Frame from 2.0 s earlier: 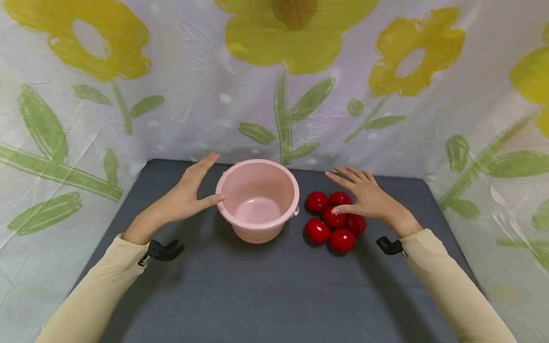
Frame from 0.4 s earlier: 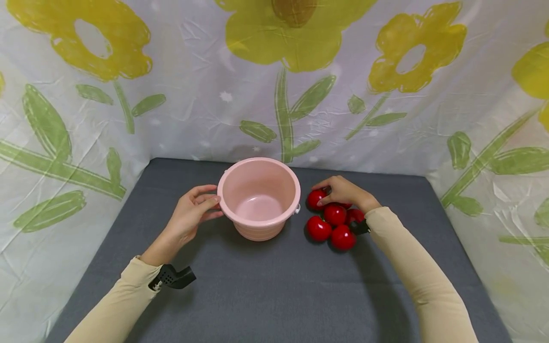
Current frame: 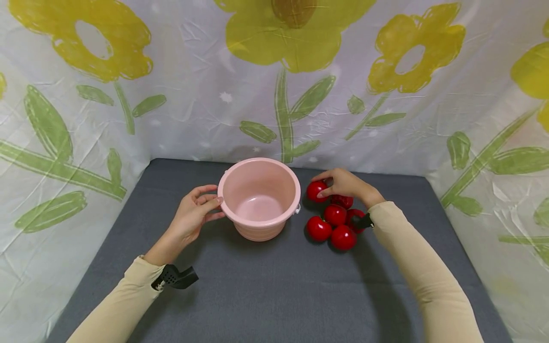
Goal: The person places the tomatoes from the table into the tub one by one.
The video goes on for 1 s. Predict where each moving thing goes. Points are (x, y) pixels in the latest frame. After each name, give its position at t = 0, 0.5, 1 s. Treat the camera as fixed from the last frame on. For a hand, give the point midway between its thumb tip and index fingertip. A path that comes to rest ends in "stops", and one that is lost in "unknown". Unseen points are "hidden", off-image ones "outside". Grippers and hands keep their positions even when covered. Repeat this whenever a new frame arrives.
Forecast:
red tomato: (317, 191) (314, 168) (285, 162)
right hand: (309, 188) (307, 165) (278, 158)

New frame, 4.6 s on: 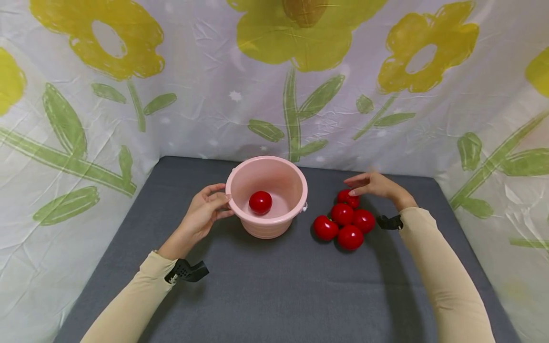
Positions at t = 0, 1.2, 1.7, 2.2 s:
red tomato: (347, 199) (346, 183) (333, 160) (301, 153)
right hand: (342, 187) (341, 177) (327, 154) (296, 148)

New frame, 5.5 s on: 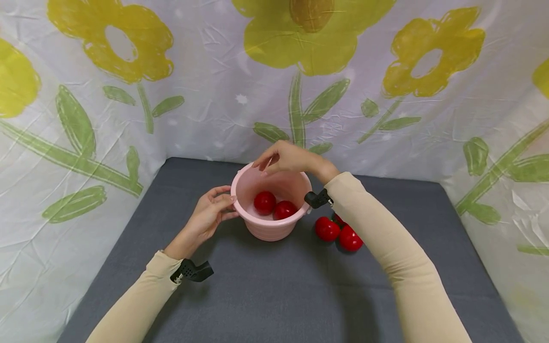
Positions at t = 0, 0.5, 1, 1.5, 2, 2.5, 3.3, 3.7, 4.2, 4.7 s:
red tomato: (338, 220) (338, 220) (338, 220) (338, 220) (346, 211) (346, 211) (338, 184) (325, 169) (299, 166) (275, 170)
right hand: (254, 169) (287, 157) (319, 168) (334, 192) (336, 205) (337, 210) (331, 180) (321, 164) (293, 161) (268, 165)

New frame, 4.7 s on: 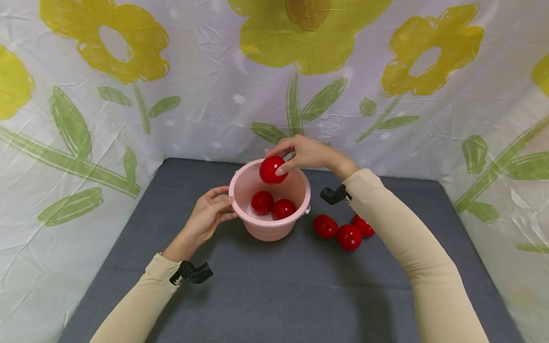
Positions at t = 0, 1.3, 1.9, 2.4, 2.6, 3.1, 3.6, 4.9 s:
red tomato: (273, 171) (256, 213) stops
red tomato: (325, 226) (325, 226) (325, 226) (325, 226) (325, 226) (325, 226) (325, 224) (322, 171)
right hand: (266, 165) (247, 175) (262, 162) (301, 161) (312, 168) (319, 205) (316, 219) (314, 168)

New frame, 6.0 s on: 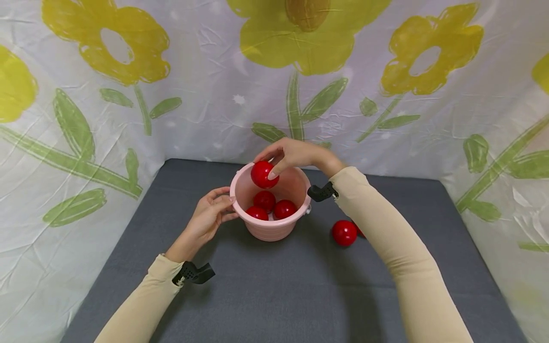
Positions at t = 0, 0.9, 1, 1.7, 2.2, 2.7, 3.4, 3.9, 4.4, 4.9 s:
red tomato: (264, 173) (256, 186) (256, 186) (276, 190) stops
red tomato: (359, 232) (359, 232) (359, 232) (359, 232) (359, 232) (359, 232) (359, 232) (359, 232) (367, 223) (367, 212)
right hand: (258, 169) (248, 181) (248, 182) (249, 177) (266, 168) (303, 165) (340, 195) (351, 212) (352, 219) (354, 207)

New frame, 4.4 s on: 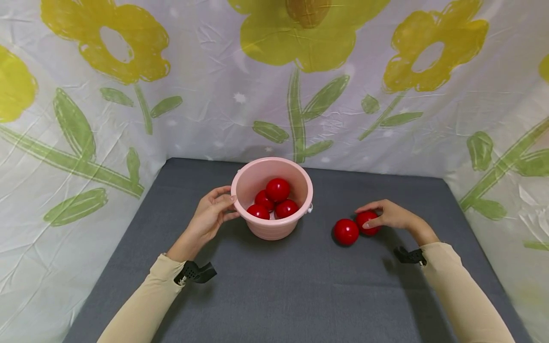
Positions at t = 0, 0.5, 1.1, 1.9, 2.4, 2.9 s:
red tomato: (369, 222) (370, 210) (358, 183) (316, 160) (290, 164) (270, 176)
right hand: (354, 218) (356, 206) (343, 180) (301, 157) (273, 161) (255, 172)

